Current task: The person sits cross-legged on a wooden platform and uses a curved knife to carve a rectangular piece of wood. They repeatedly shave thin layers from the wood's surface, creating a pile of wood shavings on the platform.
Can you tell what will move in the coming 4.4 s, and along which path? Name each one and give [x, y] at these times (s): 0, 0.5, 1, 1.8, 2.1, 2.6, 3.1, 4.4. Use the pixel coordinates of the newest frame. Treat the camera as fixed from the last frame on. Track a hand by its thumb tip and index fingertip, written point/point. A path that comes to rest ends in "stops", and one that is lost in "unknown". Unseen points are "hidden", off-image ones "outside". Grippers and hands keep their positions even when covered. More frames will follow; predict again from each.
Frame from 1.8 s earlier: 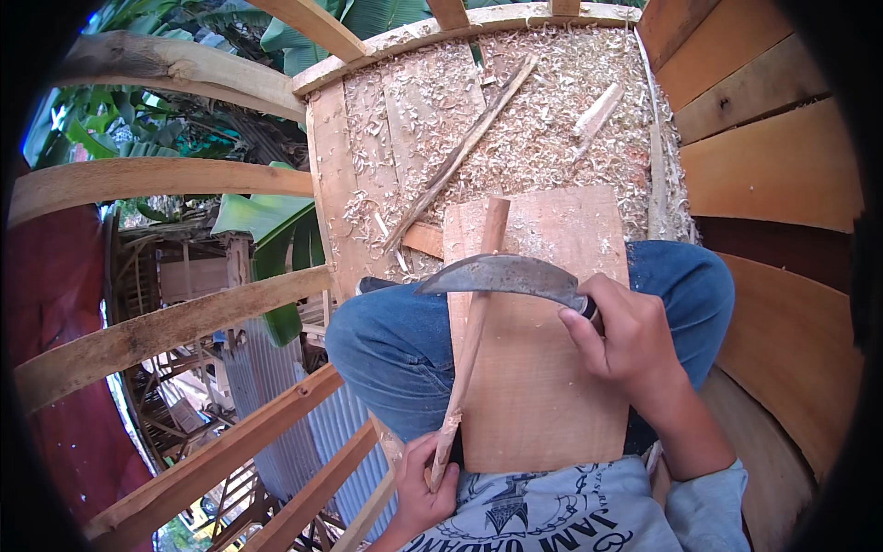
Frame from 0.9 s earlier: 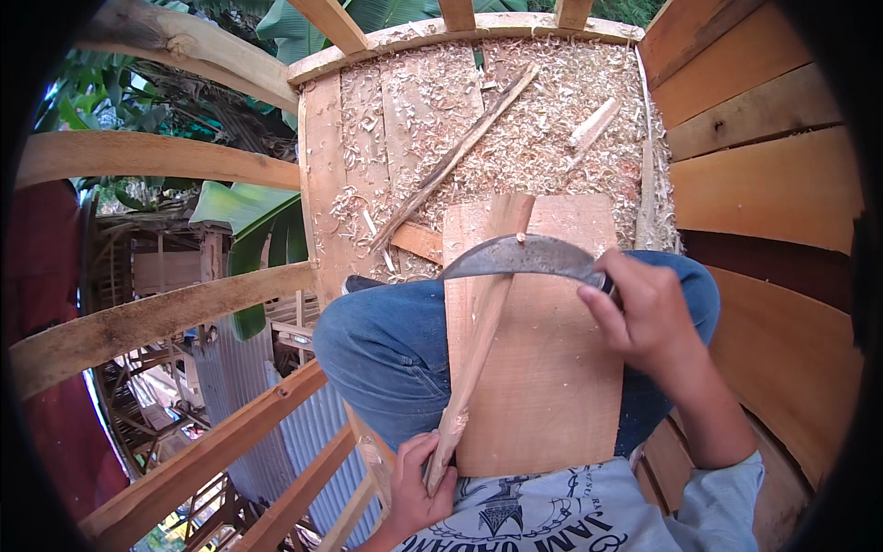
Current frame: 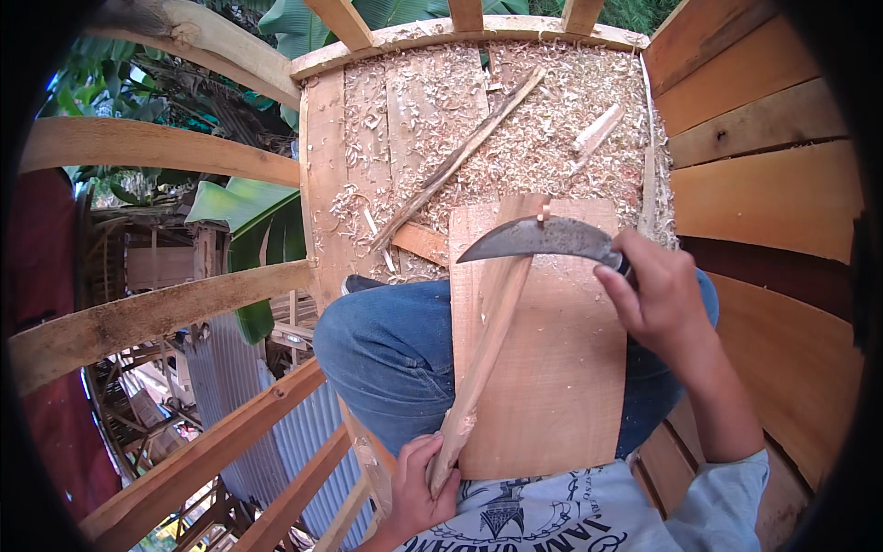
curved knife with dark handle: [555, 237] [531, 341] [581, 301] [658, 240] [640, 247] [617, 269] [529, 363] [560, 328]
notched wooden carving piece: [487, 345] [493, 359] [512, 355] [517, 346] [499, 344] [446, 350] [474, 342] [477, 356]
left hand: [457, 471]/[440, 439] [457, 474]/[442, 443] [463, 473]/[445, 444] [486, 474]/[461, 433] [472, 472]/[462, 433] [433, 464]/[437, 419] [462, 458]/[458, 418] [454, 467]/[449, 429]
right hand: [580, 300]/[609, 290] [604, 335]/[621, 322] [615, 354]/[628, 341] [627, 295]/[635, 308] [619, 307]/[629, 319] [608, 320]/[616, 329] [548, 393]/[563, 387] [576, 356]/[595, 362]

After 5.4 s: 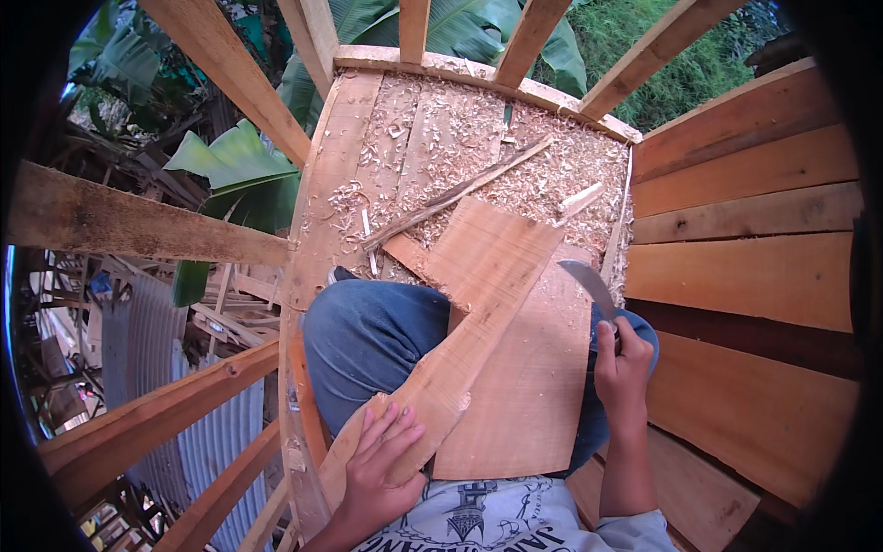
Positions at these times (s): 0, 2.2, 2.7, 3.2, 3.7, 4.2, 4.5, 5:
curved knife with dark handle: [596, 288] [557, 329] [521, 358] [567, 328] [497, 391] [532, 345] [566, 321] [519, 358]
left hand: [418, 470]/[421, 429] [429, 464]/[438, 428] stops
right hand: [592, 330]/[601, 342] [570, 367]/[589, 379] [546, 378]/[574, 381] [585, 367]/[603, 380] [527, 417]/[553, 422] [569, 358]/[593, 368] [582, 360]/[601, 377] [544, 380]/[575, 384]

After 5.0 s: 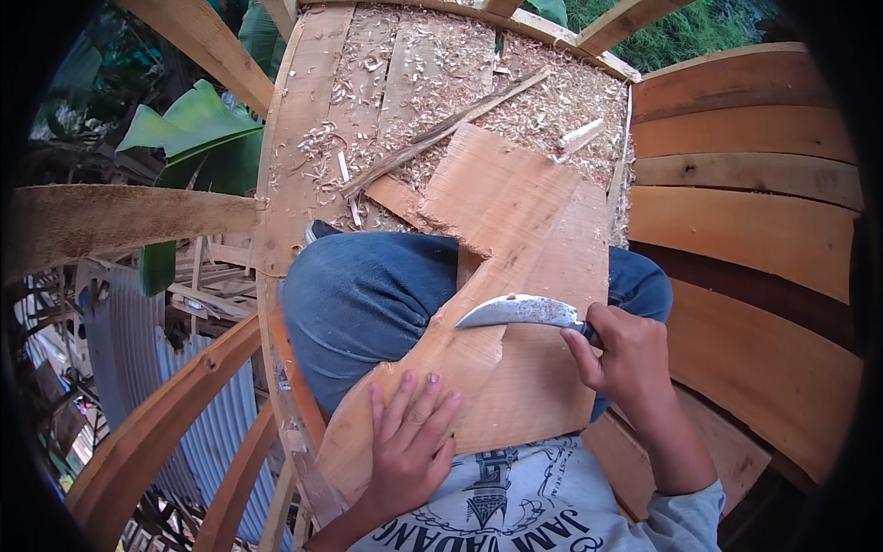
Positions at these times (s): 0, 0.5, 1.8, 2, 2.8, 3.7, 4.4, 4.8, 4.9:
curved knife with dark handle: [534, 312] [640, 227] [548, 262] [546, 263] [492, 345] [608, 207] [564, 132] [567, 154] [566, 149]
notched wooden carving piece: [470, 315] [474, 314] [461, 311] [462, 314] [465, 311] [464, 321] [436, 307] [391, 277] [386, 294]
left hand: [444, 441]/[454, 401] [442, 442]/[451, 402] [439, 435]/[449, 395] [441, 433]/[449, 394] [437, 439]/[444, 403] [430, 445]/[432, 413] [404, 453]/[401, 415] [372, 456]/[356, 413] [375, 463]/[351, 416]
right hand: [565, 336]/[597, 339] [645, 277]/[656, 297] [574, 297]/[597, 305] [571, 302]/[597, 304] [551, 328]/[577, 325] [621, 252]/[631, 274] [564, 165]/[574, 187] [566, 191]/[571, 207] [567, 191]/[570, 205]

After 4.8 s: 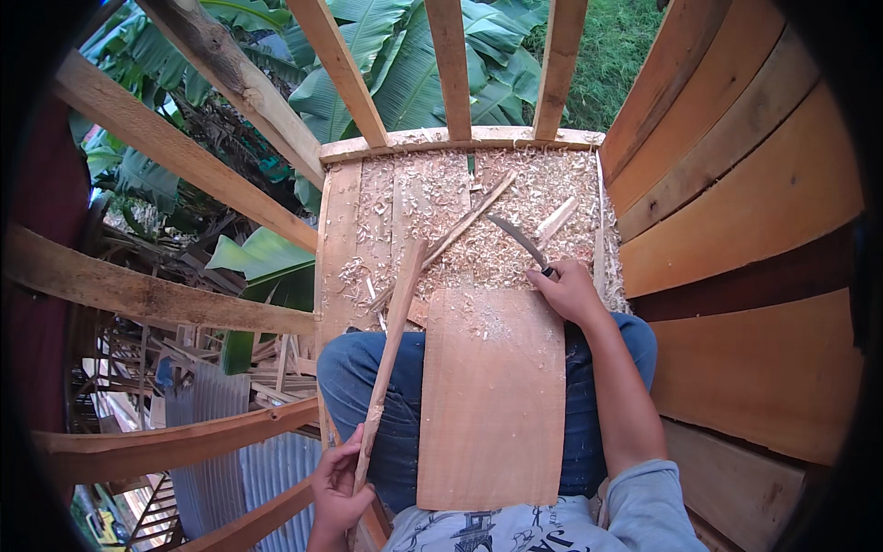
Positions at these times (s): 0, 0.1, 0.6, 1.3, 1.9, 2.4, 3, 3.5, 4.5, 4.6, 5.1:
curved knife with dark handle: [526, 244] [524, 240] [524, 239] [546, 232] [541, 293] [525, 363] [523, 376] [500, 398] [524, 365] [491, 403] [515, 369]
notched wooden carving piece: [388, 359] [383, 369] [373, 387] [436, 381] [464, 399] [479, 400] [487, 403] [484, 413] [485, 406] stops
left hand: [372, 486]/[359, 447] [371, 490]/[356, 449] [366, 471]/[354, 438] [420, 434]/[418, 401] [431, 459]/[428, 434] [439, 470]/[434, 448] [442, 476]/[435, 455] [441, 481]/[434, 462] [438, 486]/[430, 468] stops
right hand: [530, 276]/[545, 287] [530, 275]/[544, 286] [529, 273]/[539, 281] [540, 258]/[541, 275] [551, 319]/[565, 338] [544, 376]/[569, 388] [542, 380]/[573, 391] [512, 409]/[549, 411] [534, 384]/[569, 393] [510, 406]/[549, 409] [531, 379]/[565, 385]

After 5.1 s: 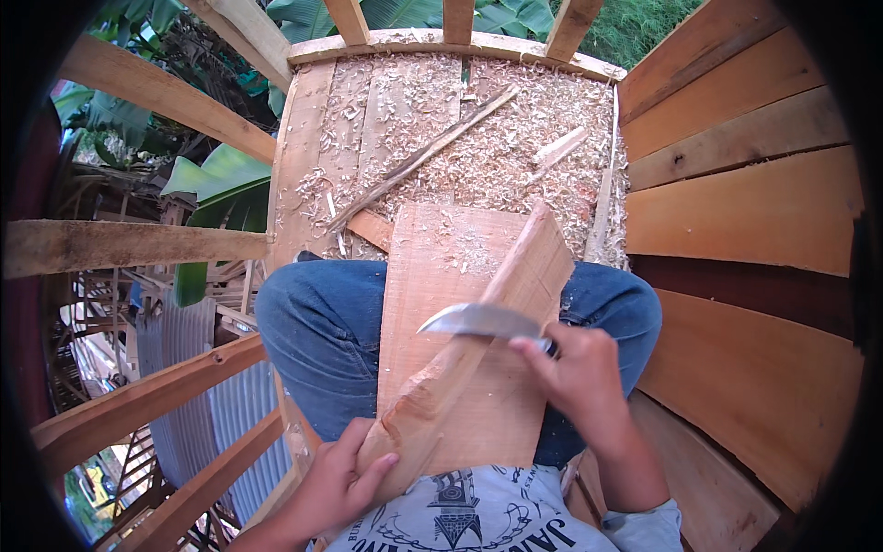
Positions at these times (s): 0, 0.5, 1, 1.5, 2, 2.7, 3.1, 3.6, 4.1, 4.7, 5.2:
curved knife with dark handle: [495, 322] [599, 224] [489, 346] [465, 375] [583, 278] [610, 270] [497, 376] [489, 393] [567, 354] [556, 391] [644, 301]
notched wooden carving piece: [457, 362] [466, 360] [460, 358] [463, 362] [462, 368] [480, 363] [488, 361] [491, 369] [502, 378] [509, 382] [508, 382]
left hand: [392, 459]/[383, 434] [396, 465]/[388, 436] [398, 462]/[389, 436] [402, 467]/[394, 439] [398, 472]/[393, 443] [407, 481]/[402, 446] [412, 483]/[407, 448] [416, 486]/[412, 452] [422, 489]/[424, 454] stops
right hand: [515, 339]/[553, 348] [601, 251]/[616, 287] [504, 352]/[562, 359] [486, 384]/[537, 384] [578, 312]/[604, 337] [606, 303]/[634, 331] [513, 387]/[568, 390] [511, 403]/[561, 400] [567, 381]/[603, 391] [565, 409]/[613, 416] [625, 349]/[654, 373]

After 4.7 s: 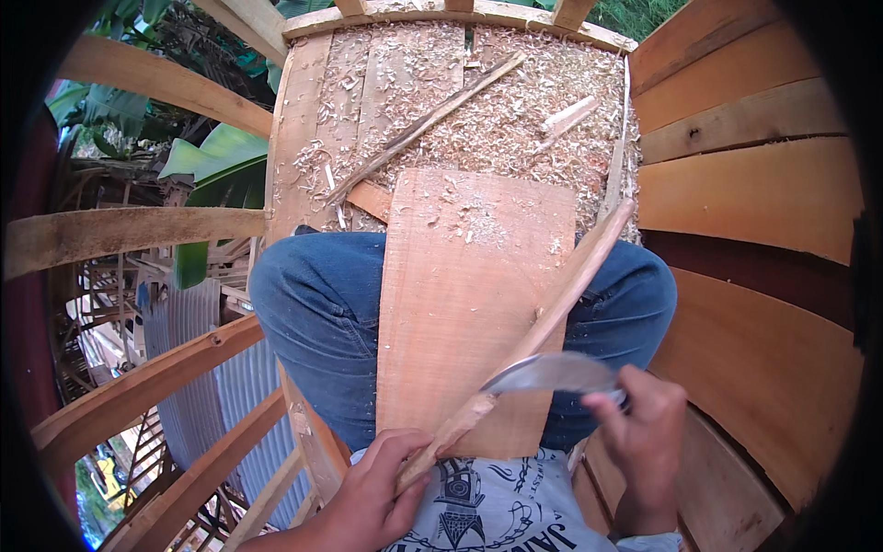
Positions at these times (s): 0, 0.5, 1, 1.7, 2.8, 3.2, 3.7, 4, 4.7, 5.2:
curved knife with dark handle: [566, 373] [659, 279] [643, 278] [681, 251] [472, 355] [612, 224] [541, 271] [459, 340] [502, 286] [459, 337]
notched wooden carving piece: [516, 362] [516, 362] [512, 357] [513, 356] [465, 327] [462, 327] [462, 327] [468, 323] stops
left hand: [426, 478]/[428, 440] [422, 477]/[428, 442] [420, 475]/[425, 441] [417, 473]/[422, 440] [384, 445]/[379, 408] [384, 450]/[386, 410] [383, 445]/[382, 399] stops
right hand: [575, 393]/[625, 401] [639, 330]/[668, 357] [637, 319]/[664, 345] [667, 287]/[675, 321] [519, 358]/[551, 367] [587, 268]/[608, 303] [546, 297]/[588, 317] [495, 351]/[543, 360] [521, 311]/[563, 330] [510, 329]/[553, 337]

